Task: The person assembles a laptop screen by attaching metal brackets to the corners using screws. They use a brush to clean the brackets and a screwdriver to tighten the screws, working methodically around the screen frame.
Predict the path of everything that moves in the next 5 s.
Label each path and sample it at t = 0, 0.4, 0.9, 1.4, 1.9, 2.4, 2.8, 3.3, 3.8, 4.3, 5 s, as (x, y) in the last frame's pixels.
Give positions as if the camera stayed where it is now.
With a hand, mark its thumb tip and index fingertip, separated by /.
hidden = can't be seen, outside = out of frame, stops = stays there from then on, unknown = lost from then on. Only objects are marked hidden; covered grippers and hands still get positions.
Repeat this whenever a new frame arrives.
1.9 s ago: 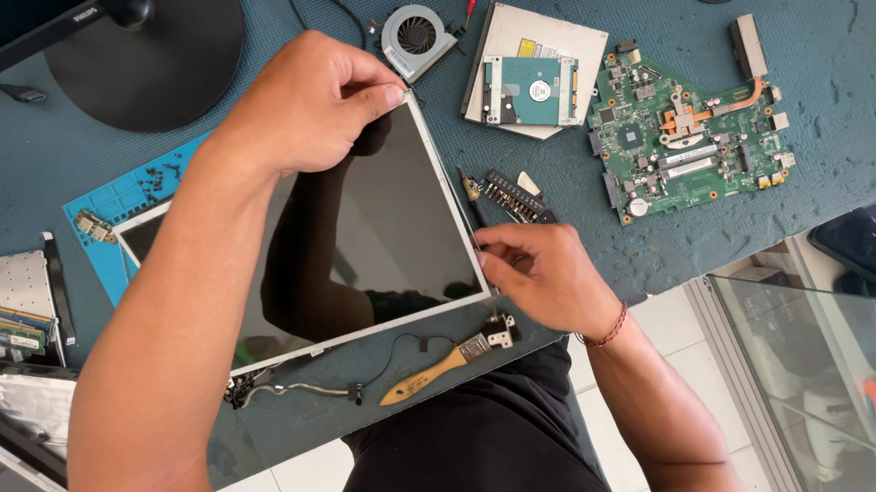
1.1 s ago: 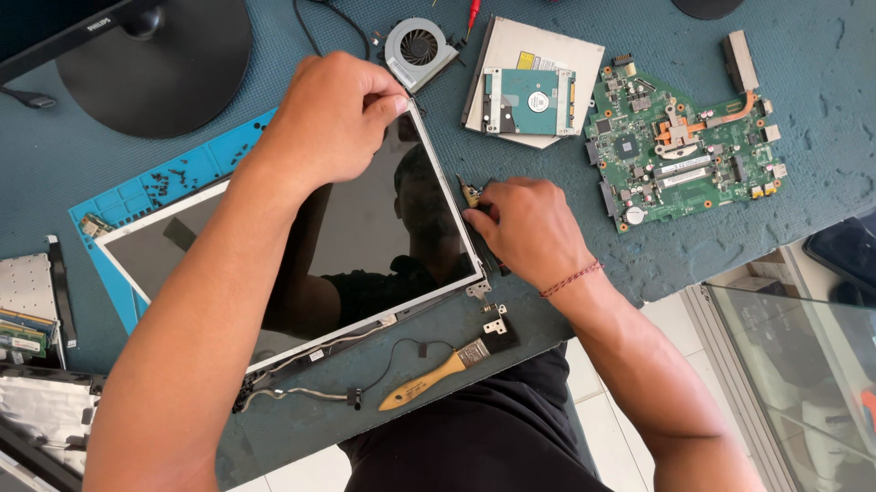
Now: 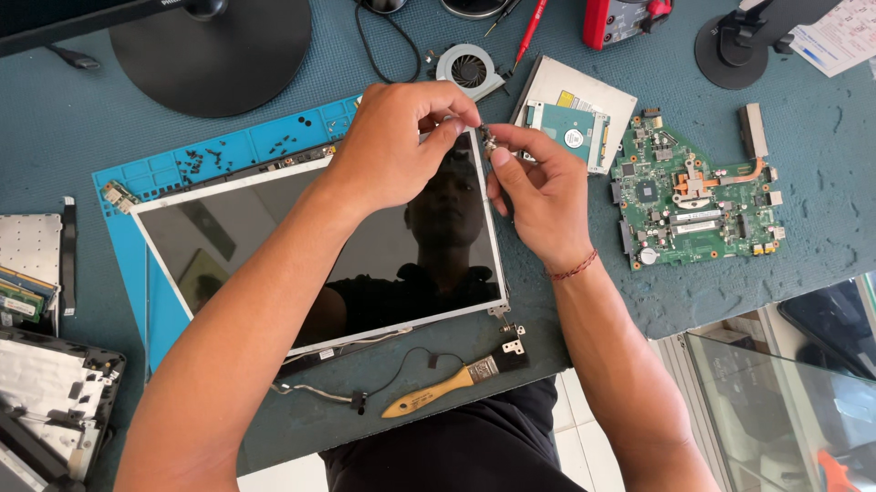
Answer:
laptop LCD panel with silver frame: (333, 247) (332, 248) (340, 247) (343, 247) (347, 247) (348, 246) (349, 246) (352, 245) (349, 245) (350, 248) (355, 252)
black-handled screwdriver with yellowish collar: (506, 165) (497, 163) (501, 167) (502, 168) (502, 170) (502, 168) (502, 169) (504, 167) (515, 186) (511, 181) (524, 175)
left hand: (459, 121)/(473, 131) (458, 126)/(472, 132) (466, 133)/(467, 137) (471, 134)/(474, 144) (473, 136)/(473, 146) (463, 131)/(478, 140) (472, 136)/(471, 148) stops
right hand: (497, 152)/(490, 136) (482, 156)/(485, 131) (482, 161)/(492, 136) (484, 163)/(491, 136) (485, 163)/(492, 135) (492, 159)/(493, 135) (488, 160)/(494, 136) (489, 160)/(493, 136) (498, 176)/(496, 154) (496, 175)/(492, 151) (508, 168)/(498, 155)

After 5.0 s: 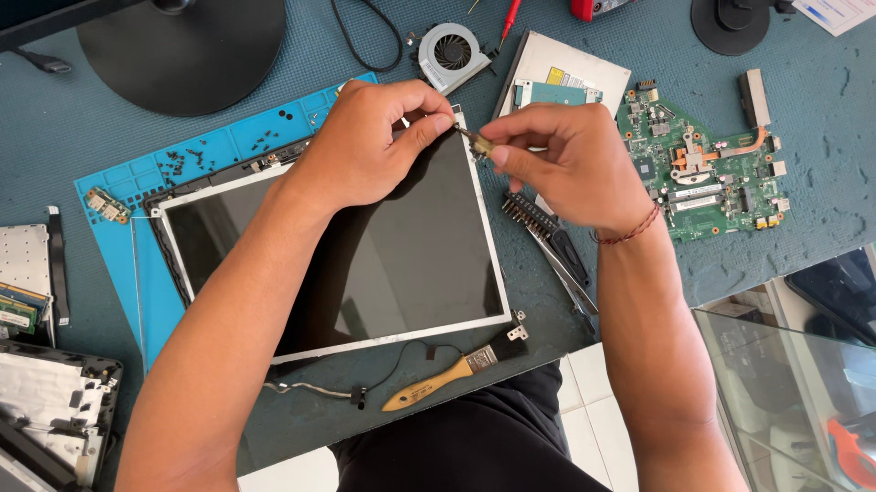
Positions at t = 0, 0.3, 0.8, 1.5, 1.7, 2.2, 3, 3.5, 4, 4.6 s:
black-handled screwdriver with yellowish collar: (509, 160) (508, 160) (510, 147) (506, 177) (509, 186) (513, 201) (522, 186) (510, 186) (518, 231) (510, 329)
long thin metal hinge bracket: (489, 223) (489, 222) (490, 218) (493, 215) (497, 217) (493, 221) (511, 219) (497, 216) (483, 224) (483, 224)
left hand: (446, 118)/(447, 131) (455, 128)/(453, 133) (453, 129)/(453, 134) (446, 128)/(445, 125) (450, 127)/(428, 87) (444, 92)/(466, 67) (458, 128)/(459, 106) (453, 138)/(450, 116) (473, 203)/(480, 169) (455, 304)/(455, 295)
right hand: (492, 153)/(481, 140) (490, 154)/(481, 140) (494, 144)/(479, 140) (476, 175)/(477, 167) (473, 175)/(488, 190) (473, 183)/(484, 190) (497, 172)/(495, 178) (491, 176)/(509, 194) (495, 229)/(487, 227) (468, 328)/(449, 307)

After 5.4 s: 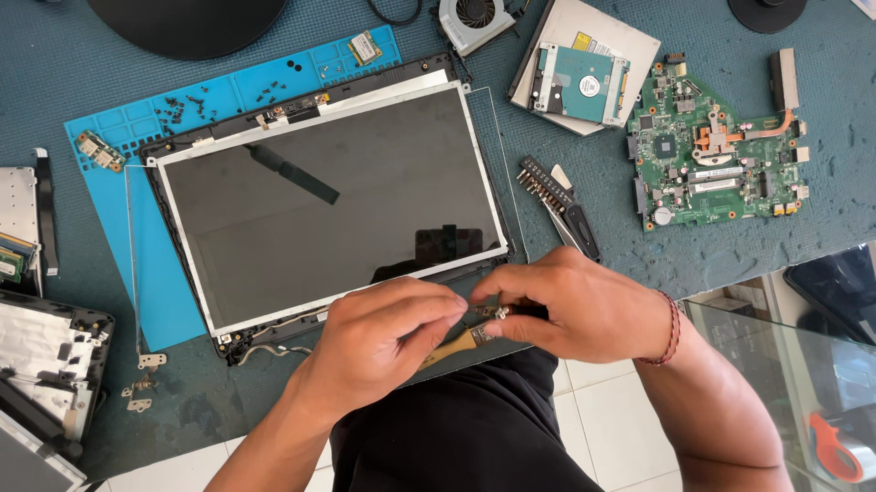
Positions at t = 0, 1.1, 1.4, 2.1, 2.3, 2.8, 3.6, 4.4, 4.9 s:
black-handled screwdriver with yellowish collar: (524, 313) (553, 190) (544, 217) (594, 194) (593, 192) (602, 193) (625, 119) (573, 83) (567, 78)
long thin metal hinge bracket: (509, 182) (510, 199) (495, 218) (510, 237) (512, 239) (521, 249) (541, 206) (532, 176) (540, 160)
left hand: (457, 313)/(458, 308) (500, 152)/(491, 126) (495, 160)/(491, 134) (506, 199)/(512, 184) (509, 201)/(516, 180) (522, 202)/(530, 186) (548, 141)/(556, 137) (478, 129)/(432, 96) (472, 94)/(445, 86)
right hand: (487, 334)/(477, 304) (511, 170)/(522, 182) (497, 198)/(507, 195) (591, 200)/(576, 177) (591, 200)/(578, 176) (611, 197)/(592, 182) (573, 157)/(557, 115) (523, 102)/(524, 110) (525, 96)/(517, 103)

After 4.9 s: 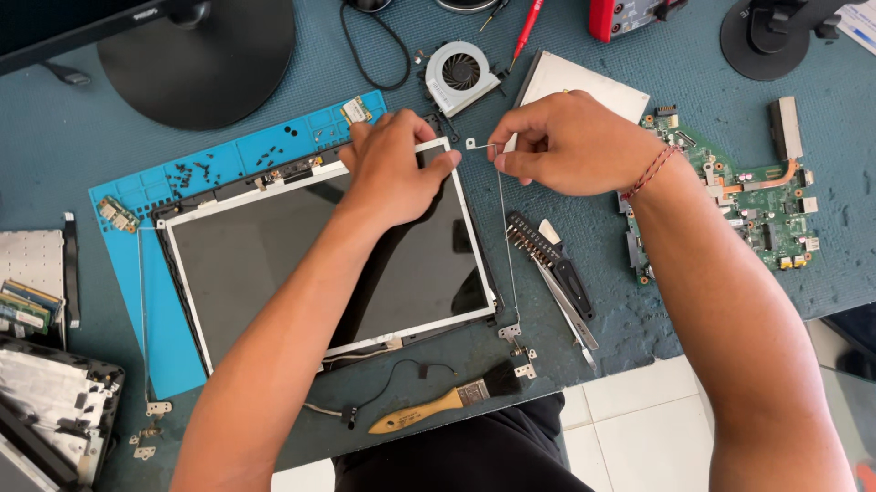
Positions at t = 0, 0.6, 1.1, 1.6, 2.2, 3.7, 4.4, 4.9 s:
laptop LCD panel with silver frame: (330, 256) (350, 270) (340, 278) (335, 287) (340, 284) (333, 282) (329, 281) (323, 281)
black-handled screwdriver with yellowish collar: (542, 145) (541, 158) (540, 163) (538, 168) (559, 170) (563, 178) (563, 167) (571, 156)
long thin metal hinge bracket: (506, 238) (505, 248) (500, 259) (500, 263) (503, 255) (497, 258) (490, 257) (488, 260)
left hand: (456, 155)/(430, 147) (458, 173)/(467, 158) (465, 184)/(471, 161) (480, 183)/(476, 169) (472, 170)/(483, 173) (466, 166)/(475, 172) (460, 159)/(469, 166) (459, 160)/(468, 166)
right hand: (501, 163)/(495, 168) (495, 172)/(494, 180) (484, 181)/(483, 191) (485, 188)/(499, 203) (539, 184)/(506, 183) (552, 178)/(522, 177) (565, 170)/(563, 150) (582, 111)/(603, 125)

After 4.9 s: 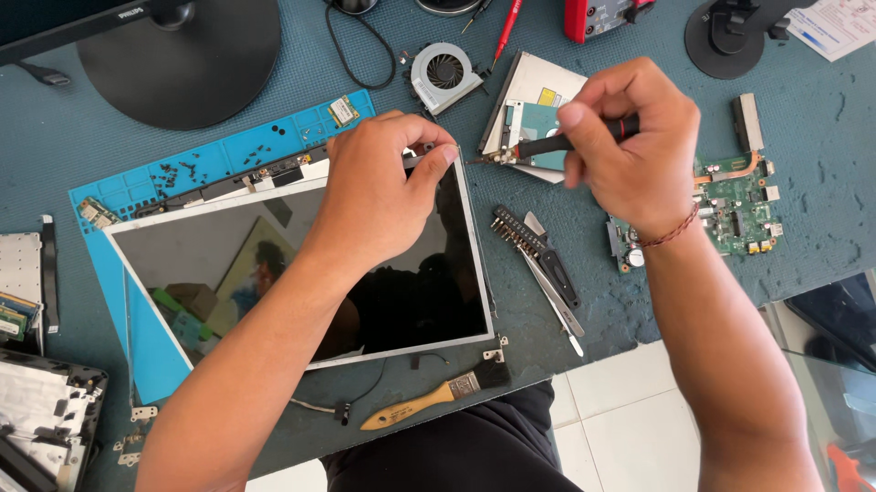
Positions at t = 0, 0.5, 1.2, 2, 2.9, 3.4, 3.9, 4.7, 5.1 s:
laptop LCD panel with silver frame: (318, 271) (318, 269) (317, 272) (317, 273) (318, 274) (321, 276) (321, 269) (318, 270) (295, 280)
black-handled screwdriver with yellowish collar: (554, 144) (542, 152) (551, 135) (551, 141) (549, 149) (548, 144) (566, 117) (526, 244) (470, 306)
long thin metal hinge bracket: (479, 246) (477, 242) (476, 244) (476, 246) (476, 251) (477, 257) (475, 248) (463, 232) (438, 246)
left hand: (449, 149)/(457, 156) (445, 143)/(453, 150) (443, 145)/(452, 151) (444, 148)/(455, 160) (440, 148)/(452, 158) (441, 144)/(451, 158) (447, 146)/(454, 162) (424, 164)/(423, 155) (416, 297)/(429, 280)
right hand: (563, 101)/(583, 114) (558, 128)/(588, 170) (562, 139)/(569, 126) (561, 130)/(575, 142) (564, 148)/(562, 131) (552, 139)/(562, 142) (579, 92)/(587, 136) (540, 253)/(523, 264) (474, 316)/(468, 303)

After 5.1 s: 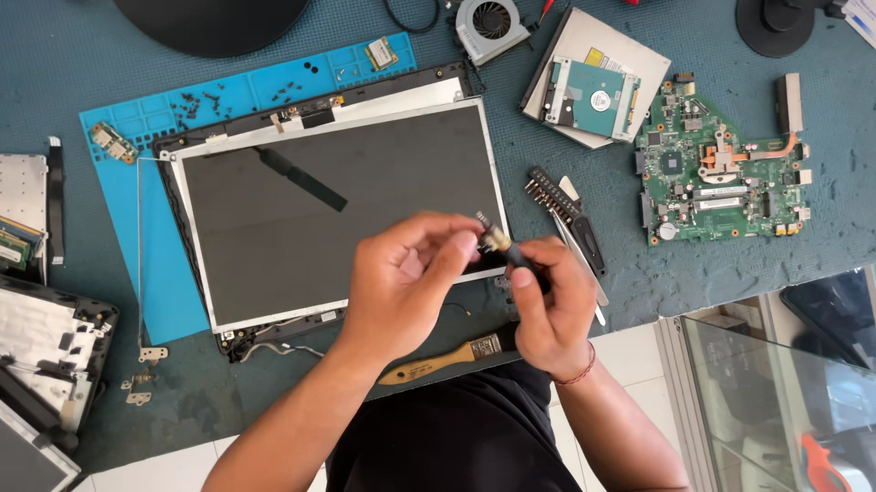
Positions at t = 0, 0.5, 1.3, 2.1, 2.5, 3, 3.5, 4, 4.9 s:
laptop LCD panel with silver frame: (344, 213) (344, 213) (344, 213) (357, 210) (365, 209) (366, 207) (372, 203) (382, 200) (368, 200)
black-handled screwdriver with yellowish collar: (517, 257) (519, 272) (532, 307) (551, 257) (563, 241) (559, 245) (566, 240) (555, 236) (580, 225)
long thin metal hinge bracket: (497, 189) (497, 189) (497, 189) (505, 180) (510, 186) (509, 187) (513, 180) stops
left hand: (471, 238)/(483, 223) (436, 253)/(446, 247) (447, 287)/(456, 287) (493, 274)/(516, 239) (499, 270)/(503, 246) (503, 269)/(507, 247) (507, 261)/(540, 236) (518, 255)/(535, 239) (520, 163)/(487, 77)
right hand: (523, 266)/(514, 255) (527, 279)/(515, 260) (545, 315)/(534, 295) (513, 305)/(555, 289) (524, 281)/(555, 272) (532, 283)/(554, 274) (531, 276)/(550, 265) (524, 274)/(546, 264) (521, 261)/(567, 256)

